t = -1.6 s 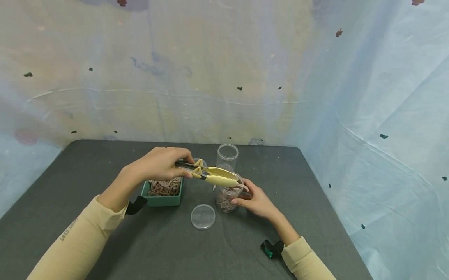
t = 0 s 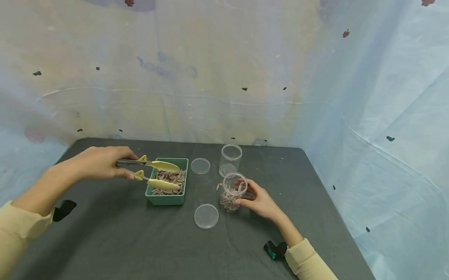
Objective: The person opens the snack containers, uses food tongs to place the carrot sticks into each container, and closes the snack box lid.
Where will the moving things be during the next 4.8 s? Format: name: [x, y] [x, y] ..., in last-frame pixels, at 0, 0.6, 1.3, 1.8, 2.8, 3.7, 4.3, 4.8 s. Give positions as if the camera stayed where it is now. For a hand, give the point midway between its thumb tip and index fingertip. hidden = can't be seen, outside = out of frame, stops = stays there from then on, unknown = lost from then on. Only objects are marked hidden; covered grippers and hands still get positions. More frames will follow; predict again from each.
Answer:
yellow-tipped food tongs: [142, 169] [152, 173] [152, 172] [147, 170] [142, 164] [175, 153] [201, 162] [204, 171]
bunch of brownish snack sticks: hidden hidden [174, 179] [172, 177] [175, 168] [210, 156] [233, 165] [235, 177]
left hand: [134, 171] [144, 175] [142, 176] [137, 174] [132, 167] [163, 157] [189, 164] [194, 173]

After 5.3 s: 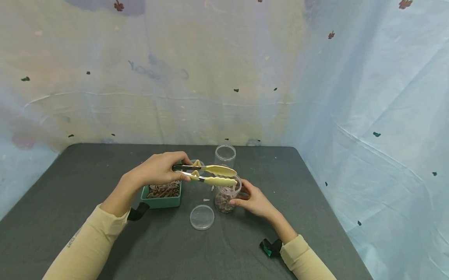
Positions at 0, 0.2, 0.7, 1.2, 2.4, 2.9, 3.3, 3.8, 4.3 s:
yellow-tipped food tongs: [198, 173] [197, 173] [166, 166] [136, 173] [137, 177] [134, 175] [135, 169] [137, 165] [154, 157]
bunch of brownish snack sticks: hidden hidden hidden hidden hidden [163, 182] [166, 174] [168, 168] [186, 160]
left hand: [187, 174] [186, 174] [154, 169] [127, 176] [126, 181] [124, 179] [124, 173] [124, 169] [142, 160]

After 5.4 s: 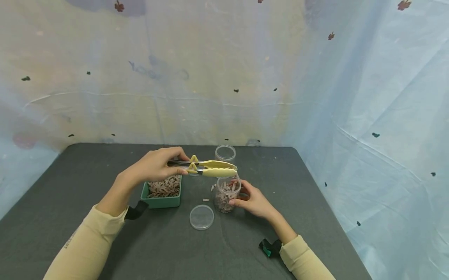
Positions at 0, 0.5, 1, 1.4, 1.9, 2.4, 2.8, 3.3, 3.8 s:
yellow-tipped food tongs: [196, 167] [197, 172] [198, 173] [193, 170] [160, 164] [129, 172] [126, 173] [136, 173] [145, 174]
left hand: [184, 170] [186, 176] [187, 175] [182, 173] [152, 167] [124, 174] [119, 176] [131, 174] [140, 174]
right hand: [228, 191] [228, 191] [228, 192] [228, 193] [236, 182] [238, 157] [227, 159] [223, 159] [223, 159]

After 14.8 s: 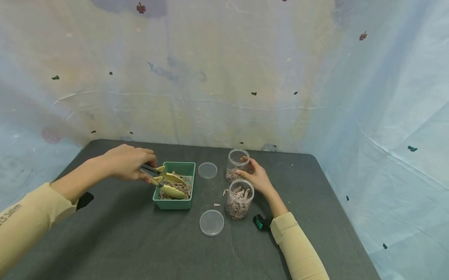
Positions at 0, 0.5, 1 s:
bunch of brownish snack sticks: [177, 187] [180, 183] [179, 176]
left hand: [149, 178] [148, 176] [145, 170]

